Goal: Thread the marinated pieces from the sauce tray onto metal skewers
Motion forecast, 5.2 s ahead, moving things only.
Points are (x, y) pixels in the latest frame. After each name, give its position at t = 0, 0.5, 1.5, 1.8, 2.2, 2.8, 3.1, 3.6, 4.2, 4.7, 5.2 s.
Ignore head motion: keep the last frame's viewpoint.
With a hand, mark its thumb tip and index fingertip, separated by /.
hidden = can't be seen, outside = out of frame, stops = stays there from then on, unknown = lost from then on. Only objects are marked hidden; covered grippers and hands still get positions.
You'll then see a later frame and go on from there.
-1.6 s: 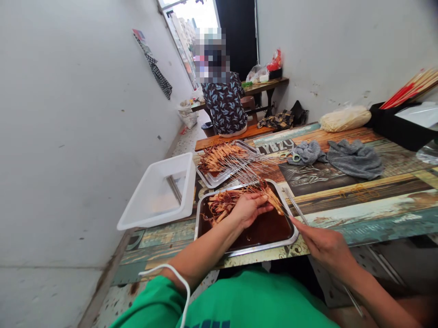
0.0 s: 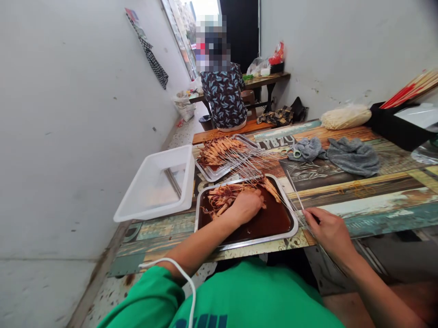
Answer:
marinated squid piece: (261, 202) (255, 209) (250, 201) (251, 202) (251, 200) (256, 200) (259, 199) (261, 197) (262, 197) (260, 192) (251, 188)
thin metal skewer: (302, 207) (301, 206) (302, 211) (299, 211) (300, 214) (301, 216) (299, 216) (294, 209) (293, 212) (287, 208) (278, 211)
left hand: (261, 201)/(259, 202) (257, 204)/(253, 204) (249, 199)/(247, 189) (250, 200)/(245, 188) (249, 199)/(245, 194) (252, 198)/(251, 196) (255, 197)/(254, 195) (257, 195)/(255, 193) (259, 193)/(255, 192) (258, 189)/(256, 187) (250, 185)/(251, 179)
right hand: (306, 212)/(302, 215) (306, 215)/(305, 221) (307, 214)/(304, 210) (302, 212)/(302, 209) (303, 212)/(305, 219) (303, 216)/(304, 220) (300, 215)/(299, 216) (299, 211)/(295, 209) (297, 215)/(298, 219) (295, 221)/(287, 206) (295, 229)/(282, 214)

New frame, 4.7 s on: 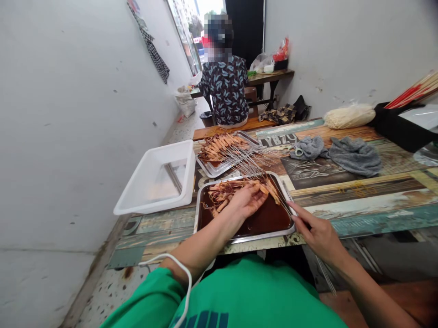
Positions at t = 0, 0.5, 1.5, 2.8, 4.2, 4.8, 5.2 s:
marinated squid piece: (261, 189) (252, 185) (252, 183) (255, 181) stops
thin metal skewer: (288, 205) (279, 208) stops
left hand: (259, 186)/(257, 184) (251, 181)/(252, 175) (251, 178)/(249, 174) (256, 178)/(253, 175) stops
right hand: (295, 218)/(287, 204) (296, 226)/(283, 212) (298, 225)/(284, 211) (299, 226)/(286, 212) (301, 225)/(286, 214) stops

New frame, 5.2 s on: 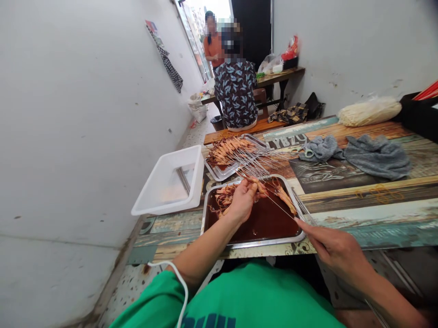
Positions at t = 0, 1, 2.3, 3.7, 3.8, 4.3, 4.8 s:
left hand: (260, 182)/(257, 181) (263, 186)/(261, 184) (260, 183)/(258, 181) (261, 185)/(261, 184) (262, 185)/(262, 184) (262, 185)/(260, 185) (267, 186)/(264, 186)

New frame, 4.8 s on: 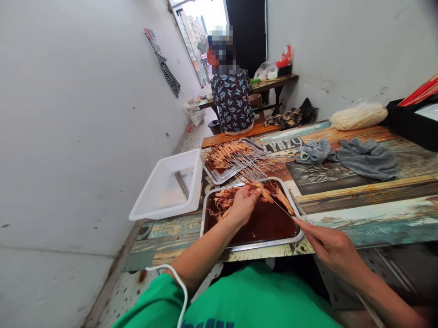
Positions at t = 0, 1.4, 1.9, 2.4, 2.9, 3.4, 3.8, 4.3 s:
marinated squid piece: (264, 192) (267, 196) (267, 196) (267, 196) (267, 196) (270, 198) stops
left hand: (265, 188)/(262, 188) (262, 189)/(265, 191) (264, 189)/(267, 191) (261, 188)/(265, 189) (260, 187)/(263, 189) (263, 191)/(266, 192) (269, 194)/(272, 197) (264, 192)/(267, 194)

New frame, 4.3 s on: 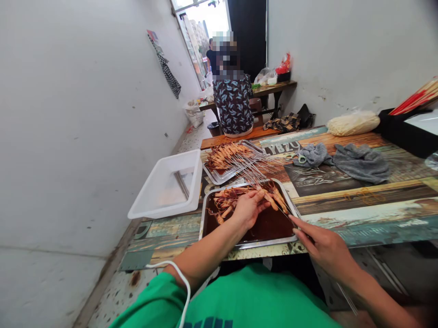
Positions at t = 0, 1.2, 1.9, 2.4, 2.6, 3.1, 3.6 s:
marinated squid piece: hidden (253, 195) (254, 196) (261, 206) (257, 206) (253, 203) (257, 207)
left hand: (264, 192)/(266, 194) (252, 202)/(255, 198) (248, 199)/(249, 198) (261, 210)/(266, 208) (264, 211)/(264, 212) (255, 211)/(257, 200) (260, 206)/(257, 204)
right hand: (298, 232)/(289, 217) (310, 226)/(314, 236) (309, 227)/(309, 236) (310, 228)/(310, 228) (310, 227)/(312, 229) (308, 217)/(307, 210) (304, 219)/(300, 219)

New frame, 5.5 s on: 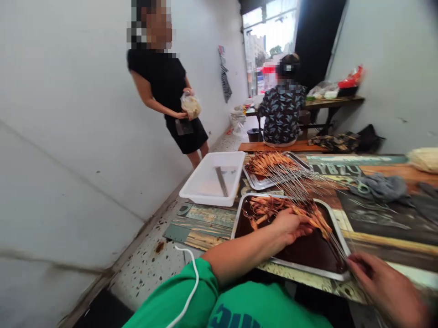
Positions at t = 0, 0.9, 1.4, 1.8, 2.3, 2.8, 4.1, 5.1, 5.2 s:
marinated squid piece: (308, 221) (305, 217) (303, 214) (303, 214) (305, 211) (296, 202) (294, 199) (300, 201) (300, 202)
thin metal skewer: (344, 256) (346, 252) (344, 253) (336, 237) (334, 235) (328, 235) (325, 233) (328, 236) (328, 236)
left hand: (309, 219)/(305, 212) (309, 218)/(304, 212) (310, 218)/(306, 214) (307, 212)/(306, 206) (303, 210)/(306, 208) (293, 199)/(296, 198) (298, 197)/(299, 193) (301, 201)/(304, 198) (302, 201)/(305, 198)
right hand: (345, 262)/(345, 262) (351, 257)/(349, 262) (349, 257)/(347, 258) (346, 252)/(336, 234) (345, 254)/(333, 237) (345, 258)/(331, 241) stops

